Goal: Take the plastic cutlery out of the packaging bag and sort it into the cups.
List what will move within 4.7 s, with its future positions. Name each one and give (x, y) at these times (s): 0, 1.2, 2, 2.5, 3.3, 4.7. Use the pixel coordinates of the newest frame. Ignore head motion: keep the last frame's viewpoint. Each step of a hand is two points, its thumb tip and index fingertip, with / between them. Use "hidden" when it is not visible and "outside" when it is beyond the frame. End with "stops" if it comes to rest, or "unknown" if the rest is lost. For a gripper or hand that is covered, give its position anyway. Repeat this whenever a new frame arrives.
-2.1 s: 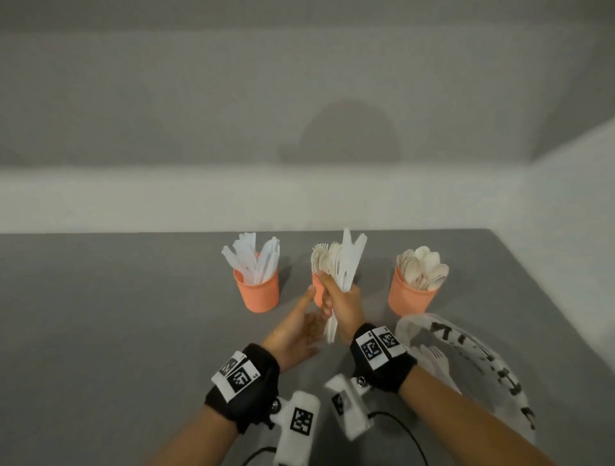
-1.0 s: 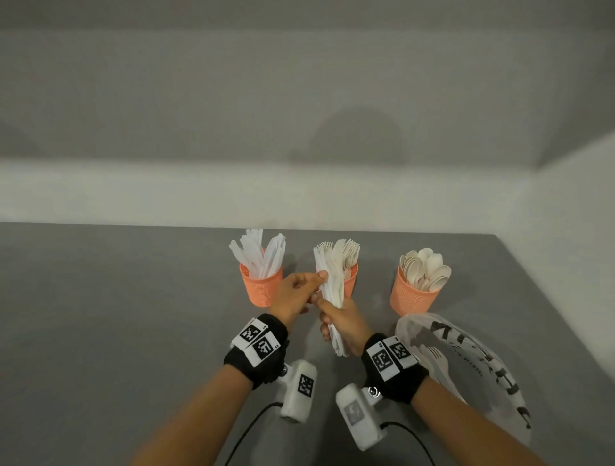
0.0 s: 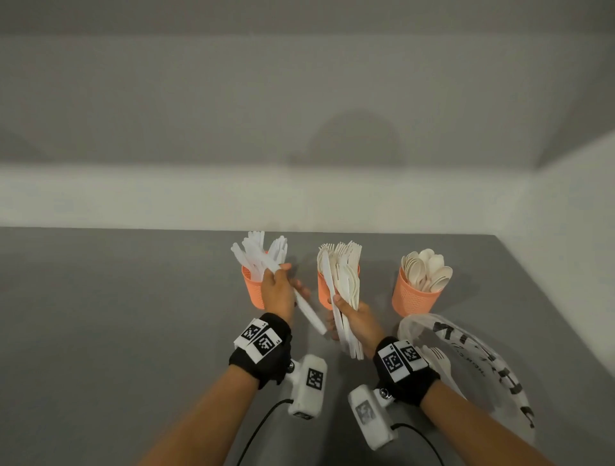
bunch of white plastic cutlery, mostly forks: (346, 307) (339, 305) (337, 291) (339, 291) (334, 292) (343, 303)
small bunch of white plastic knives: (294, 294) (302, 289) (225, 202) (262, 255) hidden hidden
left hand: (284, 270)/(291, 267) (310, 274)/(312, 274) (236, 186)/(241, 215) (268, 237)/(265, 236) (326, 248)/(326, 269) (331, 266)/(336, 268)
right hand: (332, 295)/(328, 308) (324, 283)/(314, 297) (323, 272)/(321, 288) (325, 274)/(320, 289) (314, 285)/(318, 300) (346, 285)/(330, 303)

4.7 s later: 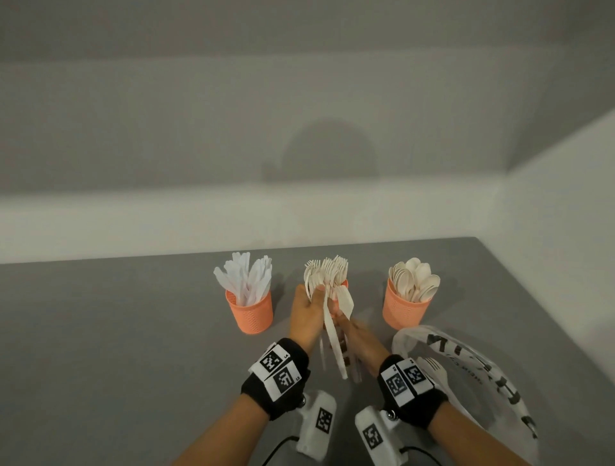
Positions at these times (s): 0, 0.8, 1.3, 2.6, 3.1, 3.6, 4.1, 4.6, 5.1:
clear plastic bag with black lettering: (471, 384) (471, 384) (471, 384) (471, 384) (471, 384) (460, 405) (466, 403) (478, 407) (475, 405)
bunch of white plastic cutlery, mostly forks: (333, 322) (340, 331) (370, 348) (330, 277) hidden hidden hidden hidden hidden
left hand: (319, 285)/(324, 286) (335, 296)/(322, 284) (375, 320)/(368, 323) (338, 259)/(333, 257) (356, 284)/(339, 257) (411, 362)/(418, 351) (406, 350)/(411, 333) (416, 351)/(415, 333) (413, 350)/(411, 331)
right hand: (335, 304)/(321, 323) (328, 301)/(325, 327) (341, 338)/(352, 356) (435, 405)/(441, 382) (432, 403)/(437, 374) (422, 398)/(424, 370) (433, 382)/(436, 379) (439, 385)/(441, 382) (437, 379)/(441, 381)

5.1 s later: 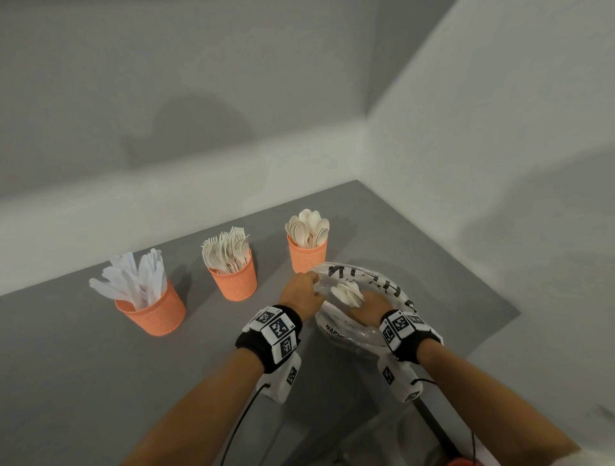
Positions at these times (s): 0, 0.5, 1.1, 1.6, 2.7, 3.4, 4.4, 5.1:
bunch of white plastic cutlery with spoons: (356, 300) (354, 264) (243, 255) (196, 291) (222, 284) (231, 287) stops
small bunch of white plastic knives: hidden hidden hidden hidden hidden (177, 293) (181, 299) (192, 297)
left hand: (318, 288)/(315, 274) (319, 266)/(324, 273) (213, 264)/(250, 276) (209, 278)/(216, 281) (207, 272)/(198, 278) (161, 280)/(166, 278) (192, 262)/(191, 274) (190, 279)/(203, 283)
right hand: (344, 305)/(348, 305) (332, 259)/(338, 265) (217, 253)/(223, 261) (190, 316)/(188, 309) (202, 294)/(203, 295) (218, 280)/(218, 297) (217, 270)/(214, 291) (207, 280)/(204, 307)

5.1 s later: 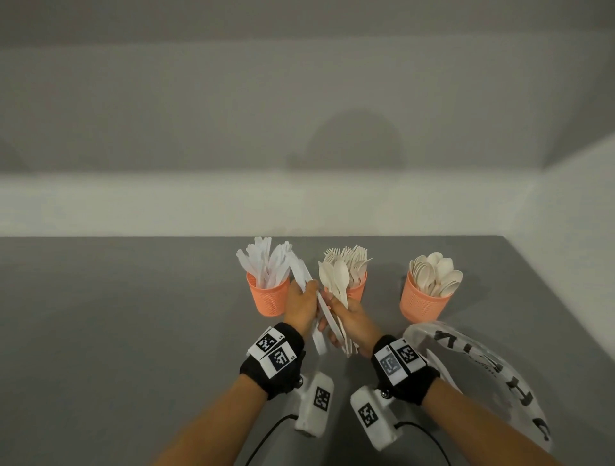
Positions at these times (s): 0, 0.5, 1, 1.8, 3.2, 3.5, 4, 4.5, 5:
bunch of white plastic cutlery with spoons: (342, 306) (345, 299) (351, 293) (347, 293) (366, 308) (371, 305) (405, 297) (449, 251) (443, 269)
small bunch of white plastic knives: (308, 298) (236, 237) (248, 246) hidden hidden hidden hidden hidden hidden
few white plastic forks: hidden hidden hidden hidden (317, 287) (338, 297) (367, 273) (323, 217) (333, 254)
left hand: (312, 281)/(322, 290) (237, 218)/(247, 228) (249, 232)/(251, 233) (287, 246)/(268, 225) (341, 264)/(337, 266) (352, 253)/(361, 278) (410, 244)/(385, 249) (327, 207)/(328, 204) (330, 246)/(335, 238)
right hand: (327, 289)/(317, 312) (333, 284)/(322, 301) (341, 281)/(327, 289) (339, 277)/(315, 281) (352, 291)/(340, 310) (350, 306)/(343, 295) (389, 273)/(384, 281) (450, 239)/(448, 233) (445, 264)/(444, 255)

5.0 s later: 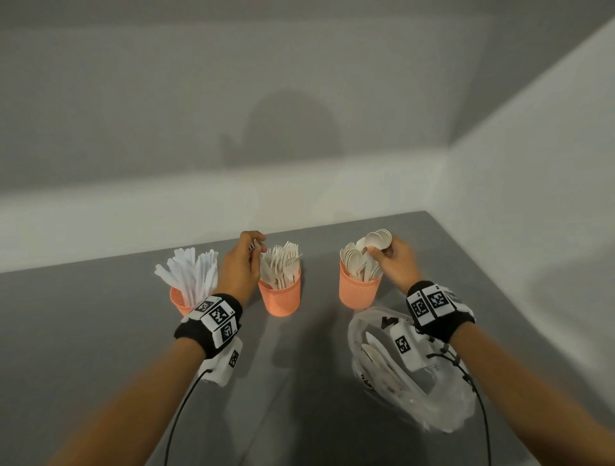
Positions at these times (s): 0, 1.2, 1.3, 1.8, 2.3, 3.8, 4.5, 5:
clear plastic bag with black lettering: (411, 370) (411, 370) (411, 370) (422, 376) (408, 377) (413, 361) stops
bunch of white plastic cutlery with spoons: (369, 254) (355, 261) hidden hidden hidden hidden hidden hidden
bunch of mixed white plastic cutlery: (389, 367) (389, 367) (389, 367) (389, 367) (378, 365) (349, 279) (228, 322) (235, 316)
left hand: (254, 248)/(259, 239) (309, 262)/(298, 240) (330, 279)/(331, 264) (369, 339)/(368, 335) (359, 351)/(369, 329) (300, 302)/(319, 319) (234, 289)/(241, 299) (228, 269)/(238, 284)
right hand: (370, 248)/(368, 240) (341, 256)/(346, 249) (344, 268)/(351, 281) (385, 368)/(387, 341) (380, 360)/(383, 363) (331, 265)/(341, 268) (226, 333)/(220, 333) (221, 309)/(221, 316)

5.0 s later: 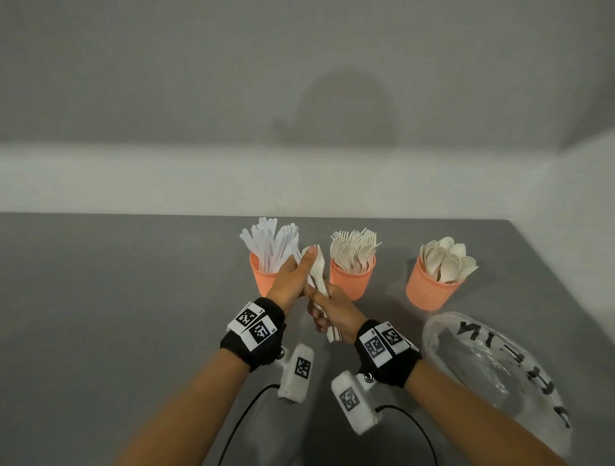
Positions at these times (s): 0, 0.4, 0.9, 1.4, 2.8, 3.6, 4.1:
bunch of mixed white plastic cutlery: (322, 293) (329, 292) (344, 288) (345, 283) (365, 290) (396, 296) (479, 255)
white plastic knife: hidden (308, 277) (267, 216) (270, 247) hidden hidden hidden
few white plastic forks: hidden hidden hidden hidden (328, 263) (350, 294) (371, 260)
left hand: (314, 247)/(319, 262) (300, 257)/(301, 260) (247, 198)/(240, 174) (266, 248)/(271, 223) (359, 249)/(350, 250) (378, 263)/(379, 260) (374, 232)/(382, 226)
right hand: (302, 283)/(301, 290) (312, 276)/(304, 281) (327, 278)/(322, 286) (341, 273)/(330, 283) (357, 268)/(345, 269) (386, 266)/(370, 289) (480, 237)/(479, 235)

